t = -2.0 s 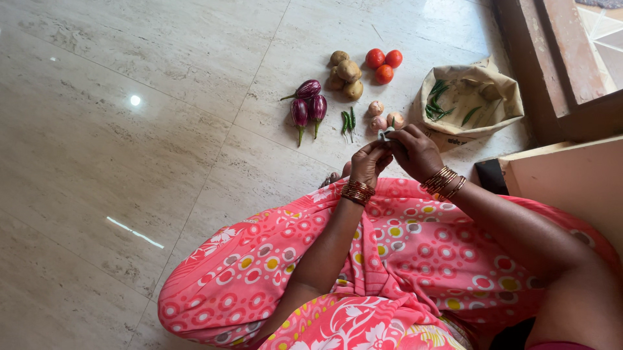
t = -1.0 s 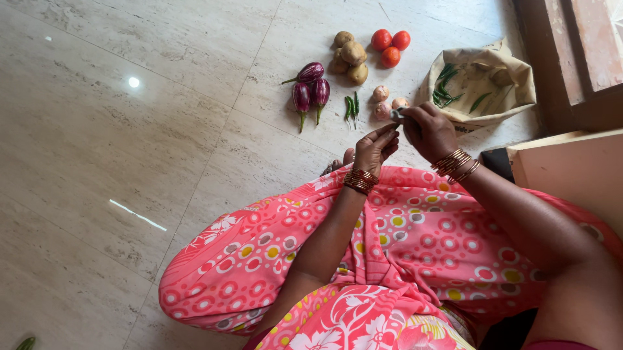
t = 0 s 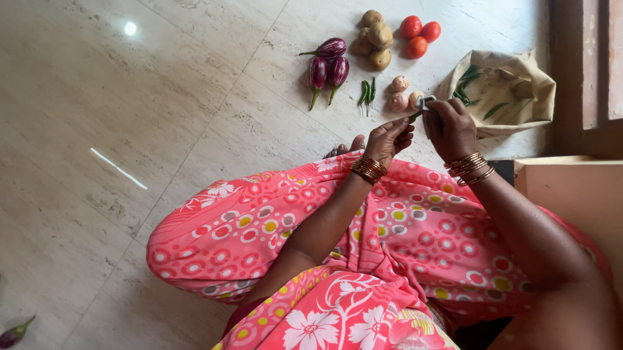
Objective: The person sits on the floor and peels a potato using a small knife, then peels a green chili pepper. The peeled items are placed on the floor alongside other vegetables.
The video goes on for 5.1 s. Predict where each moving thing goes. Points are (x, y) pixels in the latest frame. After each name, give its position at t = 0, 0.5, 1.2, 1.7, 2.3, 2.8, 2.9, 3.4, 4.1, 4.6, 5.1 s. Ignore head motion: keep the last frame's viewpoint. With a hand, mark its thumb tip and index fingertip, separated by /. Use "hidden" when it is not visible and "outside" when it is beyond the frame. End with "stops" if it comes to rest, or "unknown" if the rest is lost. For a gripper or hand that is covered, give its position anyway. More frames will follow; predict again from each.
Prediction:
small grey cloth: (425, 103) (421, 104) (418, 106) (406, 115) (413, 112) (432, 99) (432, 100) (420, 108) (416, 112) (406, 120) (427, 106)
right hand: (426, 112)/(430, 105) (425, 112)/(427, 103) (422, 114)/(424, 106) (410, 126)/(410, 116) (417, 122)/(417, 113) (434, 107)/(436, 100) (433, 108)/(436, 102) (423, 118)/(425, 110) (421, 121)/(422, 114) (411, 131)/(411, 122) (426, 115)/(431, 108)

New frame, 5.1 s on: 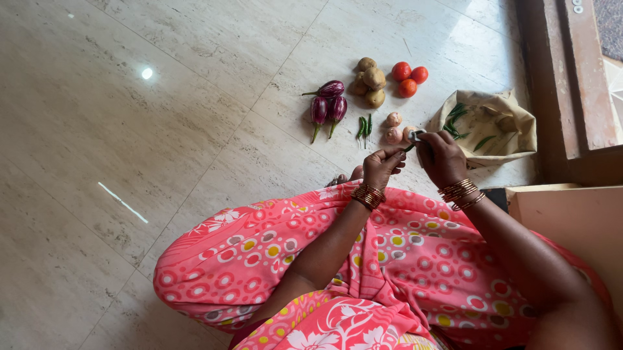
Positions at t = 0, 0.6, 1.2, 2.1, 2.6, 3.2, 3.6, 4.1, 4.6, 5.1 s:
green chili pepper: (410, 147) (410, 145) (414, 138) (412, 148) (405, 148) (415, 141) (410, 145) (413, 123) (404, 130) (412, 127)
small grey cloth: (418, 136) (420, 133) (404, 144) (421, 135) (408, 143) (407, 146) (424, 135) (408, 134) (407, 125) (420, 118)
left hand: (401, 154)/(402, 152) (401, 153)/(402, 151) (398, 152)/(399, 150) (403, 154)/(404, 151) (401, 154)/(402, 152) (397, 152)/(400, 150) (400, 152)/(401, 150) (397, 140)/(399, 134) (398, 136)/(399, 132) (403, 136)/(405, 133)
right hand: (417, 145)/(421, 138) (421, 139)/(425, 134) (407, 157)/(407, 148) (423, 141)/(427, 136) (412, 152)/(414, 144) (408, 156)/(409, 148) (426, 141)/(429, 136) (409, 143)/(410, 135) (408, 133)/(410, 126) (425, 125)/(427, 118)

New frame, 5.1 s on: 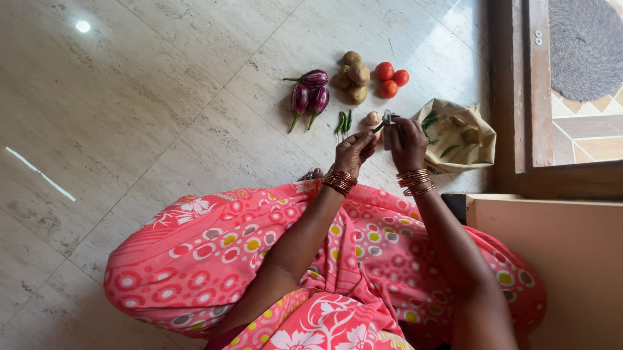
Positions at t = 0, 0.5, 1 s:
small grey cloth: (389, 120) (373, 131) (381, 128)
right hand: (393, 128)/(395, 120) (374, 141)/(376, 135) (381, 132)/(382, 129)

